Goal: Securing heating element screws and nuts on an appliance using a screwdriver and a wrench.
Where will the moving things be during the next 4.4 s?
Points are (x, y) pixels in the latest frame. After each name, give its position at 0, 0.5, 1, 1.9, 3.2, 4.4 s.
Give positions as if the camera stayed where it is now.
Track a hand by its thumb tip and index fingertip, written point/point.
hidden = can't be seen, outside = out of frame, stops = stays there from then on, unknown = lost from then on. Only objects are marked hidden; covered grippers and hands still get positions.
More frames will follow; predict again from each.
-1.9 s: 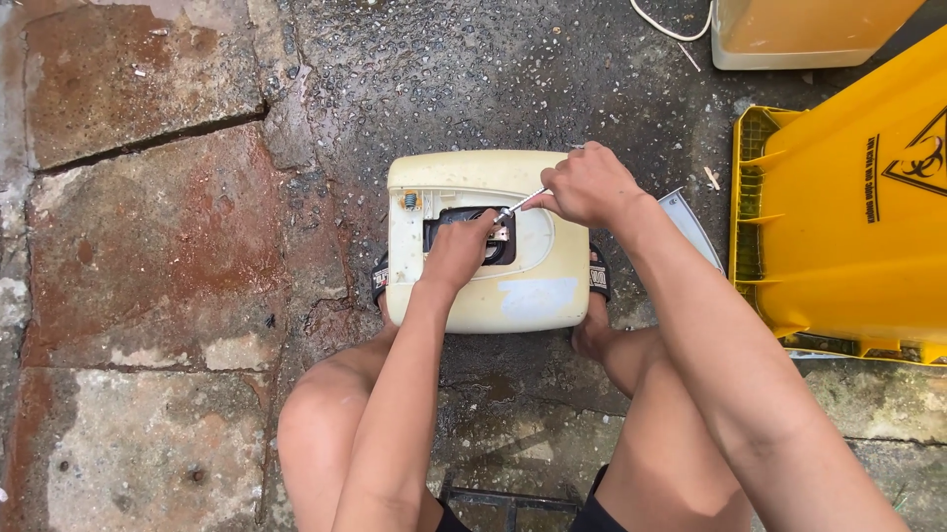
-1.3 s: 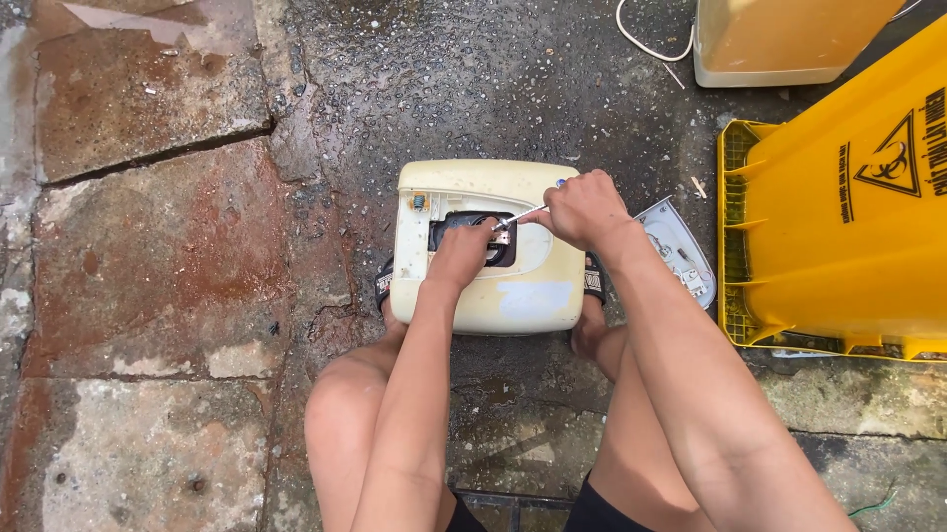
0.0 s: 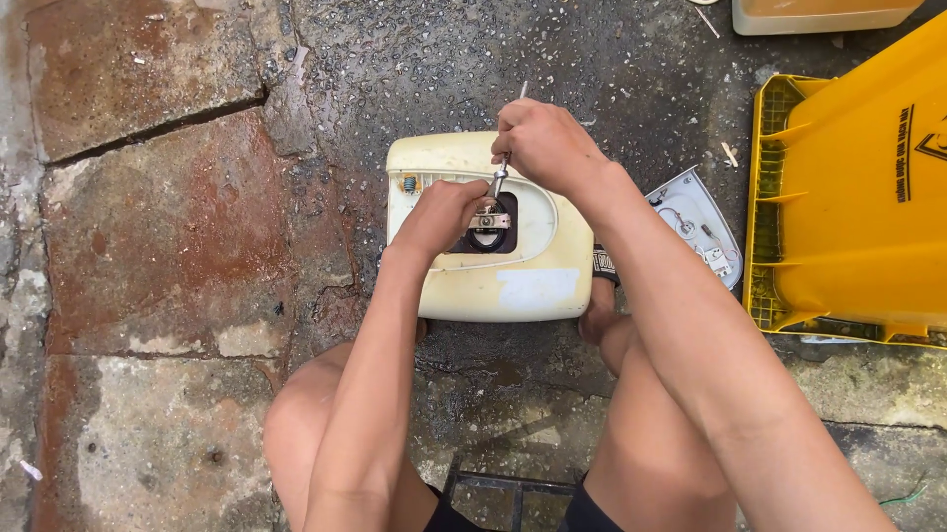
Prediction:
silver combination wrench: (493, 189) (490, 199) (487, 196) (484, 195) (490, 199) (472, 183)
metal screwdriver shaft: (507, 145) (485, 143) (480, 142) (485, 140) (508, 150) (511, 154)
left hand: (484, 204)/(483, 204) (482, 214)/(483, 208) (481, 212)/(479, 209) (484, 206)/(480, 212) (487, 208)/(488, 208) (464, 205)/(472, 189)
right hand: (515, 157)/(502, 157) (486, 151)/(490, 162) (472, 161)/(482, 147) (491, 194)/(496, 136) (490, 199)/(523, 150) (489, 180)/(523, 168)

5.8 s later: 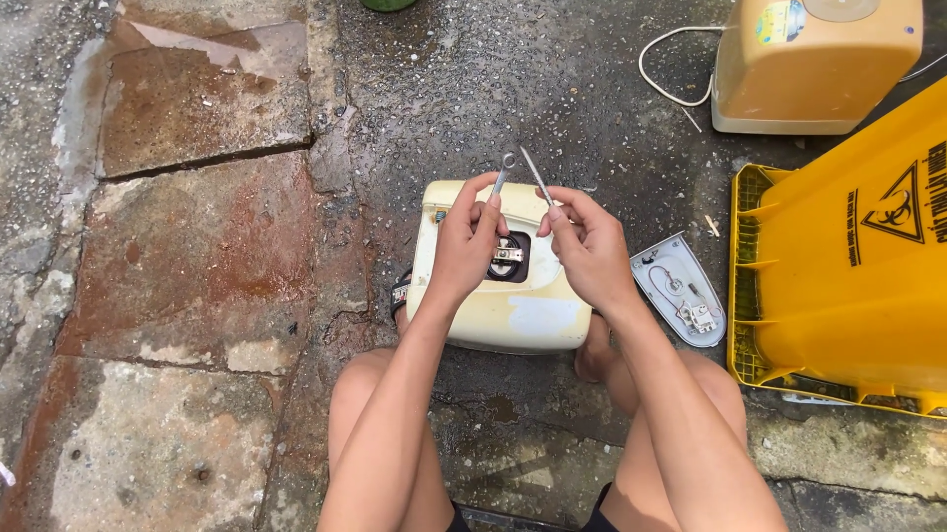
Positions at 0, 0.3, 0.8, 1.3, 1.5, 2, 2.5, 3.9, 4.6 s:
silver combination wrench: (497, 186) (498, 187) (495, 185) (493, 186) (493, 185) (489, 186) (487, 185) (492, 190) (517, 218)
metal screwdriver shaft: (547, 198) (542, 194) (537, 192) (535, 193) (535, 193) (534, 195) (543, 190) (548, 189) (576, 182)
left hand: (492, 197)/(503, 179) (491, 197)/(504, 184) (487, 198)/(500, 183) (486, 198)/(498, 183) (485, 197)/(496, 183) (483, 197)/(494, 184) (481, 198)/(492, 183) (487, 198)/(500, 207) (507, 229)/(516, 235)
right hand: (557, 214)/(540, 194) (555, 209)/(540, 186) (549, 209)/(534, 188) (548, 208)/(532, 187) (548, 207)/(532, 187) (546, 208)/(531, 189) (553, 202)/(538, 180) (543, 204)/(534, 187) (543, 193)/(545, 195)

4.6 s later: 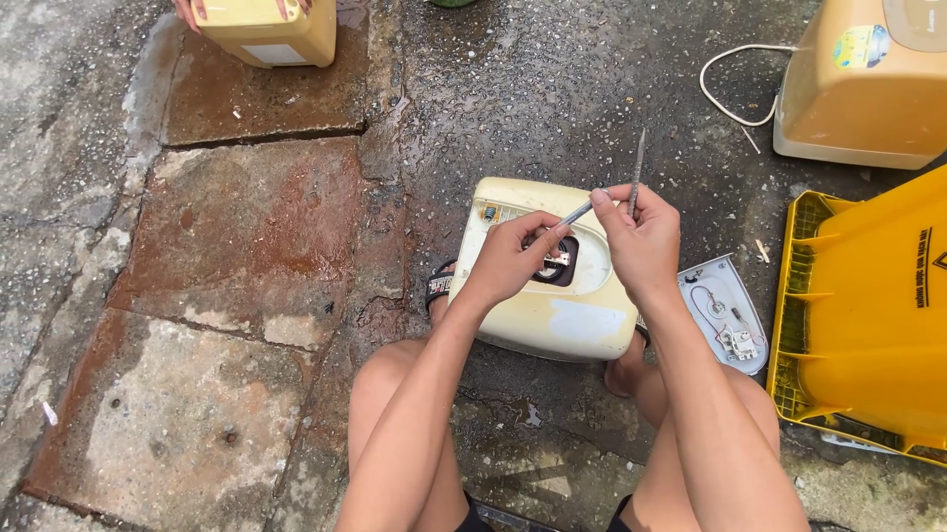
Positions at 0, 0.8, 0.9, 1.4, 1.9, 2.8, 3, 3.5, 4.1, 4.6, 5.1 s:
silver combination wrench: (570, 220) (517, 187) (510, 186) (523, 177) (495, 200) (482, 204) (546, 188) (633, 188) (671, 202) (668, 195) (659, 185)
metal screwdriver shaft: (635, 189) (597, 176) (585, 174) (592, 195) (585, 236) (802, 212) (823, 216) (707, 207) (718, 181) (711, 173) (697, 165)
left hand: (560, 231)/(567, 237) (480, 190)/(476, 200) (469, 187)/(470, 199) (488, 168)/(474, 169) (471, 166)/(458, 163) (454, 167)/(451, 165) (501, 169)/(509, 163) (594, 186)/(588, 168) (561, 335)/(549, 297) (574, 355)/(562, 300) (591, 345)/(569, 289)
right hand: (599, 198)/(601, 200) (556, 173)/(564, 179) (548, 174)/(557, 179) (571, 179)/(582, 199) (556, 227)/(553, 230) (800, 201)/(781, 185) (825, 204)/(810, 187) (687, 191)/(676, 192) (718, 168)/(690, 168) (708, 164)/(687, 163) (694, 156)/(676, 155)

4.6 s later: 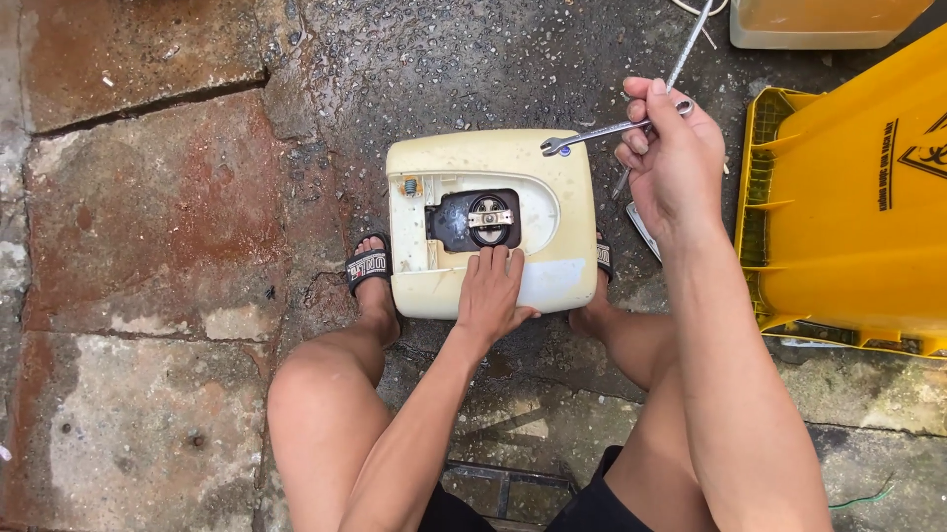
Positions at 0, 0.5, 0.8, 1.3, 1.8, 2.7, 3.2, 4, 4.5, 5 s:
silver combination wrench: (613, 130) (602, 116) (587, 105) (579, 110) (579, 103) (552, 106) (546, 145) (391, 118) (447, 118) (442, 152)
metal screwdriver shaft: (664, 95) (647, 84) (633, 68) (621, 77) (623, 71) (590, 82) (589, 93) (598, 107) (937, 170) (662, 473)
left hand: (533, 308)/(513, 253) (551, 295)/(519, 238) (546, 300)/(524, 244) (544, 289)/(526, 235) (544, 294)/(523, 241) (471, 241)/(468, 241) (498, 197)/(516, 158) (426, 151)/(416, 136) (457, 118)/(469, 146) (452, 140)/(462, 153)
right hand: (660, 84)/(634, 84) (642, 71)/(621, 72) (626, 60)/(604, 60) (610, 71)/(593, 68) (613, 62)/(595, 57) (552, 99)/(557, 70) (544, 99)/(558, 92) (588, 111)/(582, 90) (945, 168)/(937, 140) (660, 451)/(659, 464)

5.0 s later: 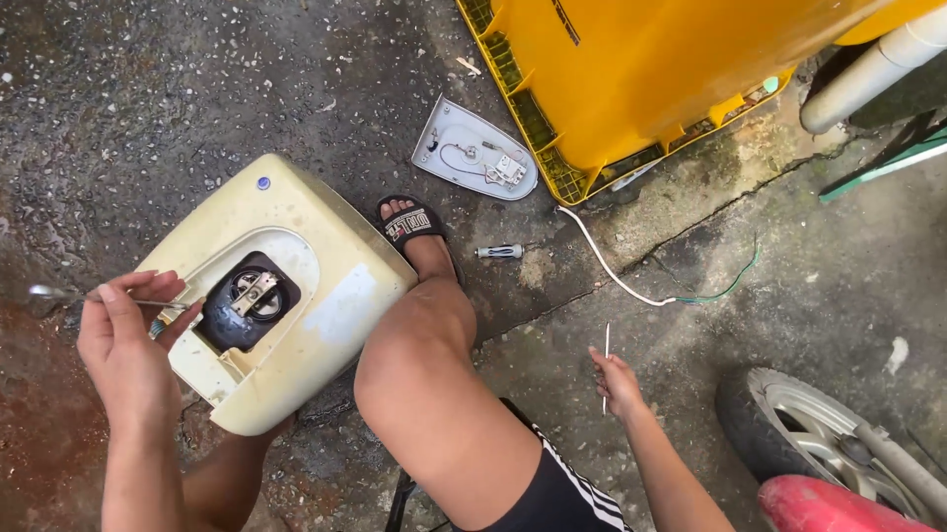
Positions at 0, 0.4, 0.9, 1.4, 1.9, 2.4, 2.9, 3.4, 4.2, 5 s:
silver combination wrench: (111, 300) (120, 333) (115, 232) (80, 289) (109, 402) (335, 297) (507, 212) hidden hidden hidden
metal screwdriver shaft: (607, 368) (530, 250) (516, 236) (517, 142) (236, 311) (447, 79) (564, 3) (348, 59) (116, 235) (80, 334)
gray and navy screwdriver handle: (500, 251) (500, 251) (511, 249) (487, 138) (208, 299) (436, 71) outside (334, 83) (113, 384) (68, 378)
left hand: (106, 284)/(146, 279) (117, 327)/(144, 314) (123, 232)/(164, 227) (120, 277)/(115, 248) (118, 370)/(139, 336) (328, 271)/(340, 273) (513, 217)/(511, 217) (287, 115)/(305, 83) (115, 396)/(91, 365) (64, 388)/(17, 366)
right hand: (595, 351)/(601, 362) (524, 274)/(526, 258) (521, 257)/(524, 243) (472, 150)/(495, 144) (181, 320)/(177, 301) (450, 50)/(402, 60) outside (323, 67)/(314, 77) (101, 219)/(110, 216) (122, 313)/(82, 321)

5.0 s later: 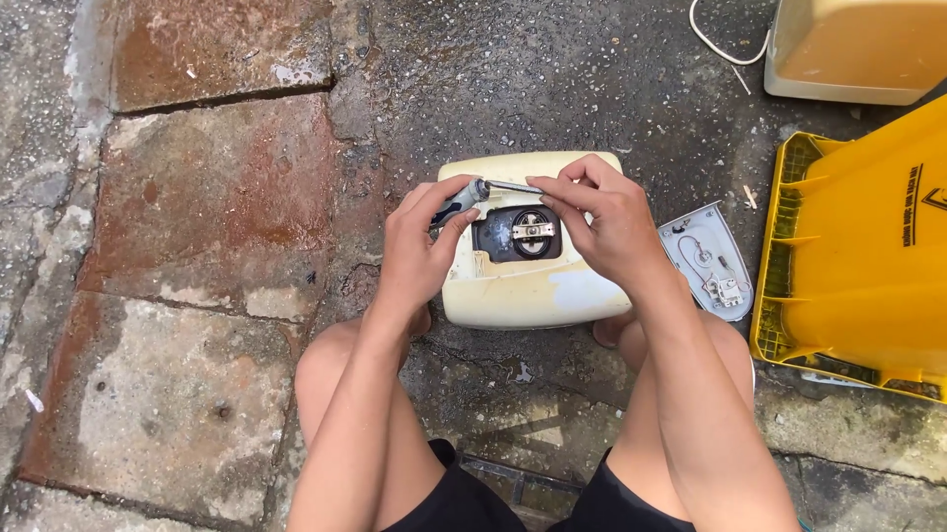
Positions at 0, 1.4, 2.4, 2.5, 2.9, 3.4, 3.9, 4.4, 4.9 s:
metal screwdriver shaft: (518, 188) (539, 190) (439, 172) (445, 167) (531, 166) (586, 218) (436, 171) (433, 180) (452, 209)
gray and navy screwdriver handle: (459, 202) (529, 221) (474, 219) (479, 213) (532, 218) (545, 251) (457, 227) (428, 249) (445, 258)
thermostat with wires: (725, 291) (725, 291) (721, 308) (728, 306) (735, 222) (572, 183) (518, 176) (479, 223) (485, 245)
left hand: (473, 209)/(474, 178) (543, 233)/(542, 208) (477, 220)/(475, 204) (482, 213)/(476, 194) (563, 227)/(552, 207) (575, 236)/(548, 215) (503, 203)/(473, 193) (456, 229)/(449, 222) (462, 246)/(460, 241)
right hand: (547, 194)/(531, 182) (891, 246)/(909, 229) (716, 319)/(742, 300) (718, 314)/(748, 302) (752, 229)/(761, 227) (575, 196)/(610, 190) (521, 231)/(558, 206) (539, 234)/(531, 197) (533, 255)/(523, 212)

